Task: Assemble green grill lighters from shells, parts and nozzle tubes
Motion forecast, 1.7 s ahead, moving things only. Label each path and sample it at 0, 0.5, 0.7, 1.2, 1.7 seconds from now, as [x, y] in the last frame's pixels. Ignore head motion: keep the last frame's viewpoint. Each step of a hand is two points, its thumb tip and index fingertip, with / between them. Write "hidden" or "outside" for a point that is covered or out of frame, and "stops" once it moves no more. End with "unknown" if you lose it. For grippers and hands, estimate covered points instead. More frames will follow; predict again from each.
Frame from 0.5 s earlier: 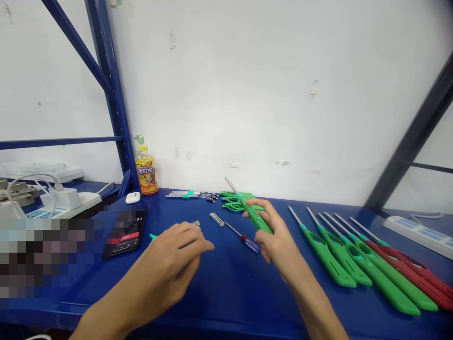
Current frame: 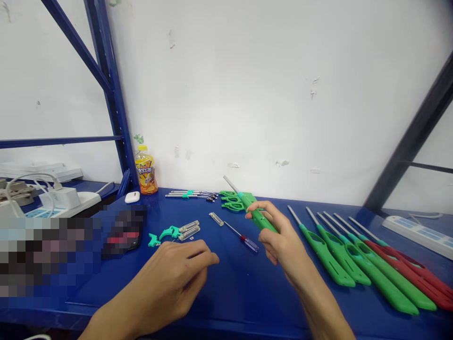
green grill lighter: [253, 209] [252, 215] [244, 221] [234, 224] [223, 234]
left hand: [203, 261]/[223, 266] [202, 259]/[221, 264] [201, 258]/[221, 263] [210, 232]/[216, 235] [214, 229]/[212, 248]
right hand: [261, 237]/[248, 212] [258, 238]/[250, 212] [263, 242]/[247, 214] [263, 252]/[247, 221] [244, 259]/[225, 225]

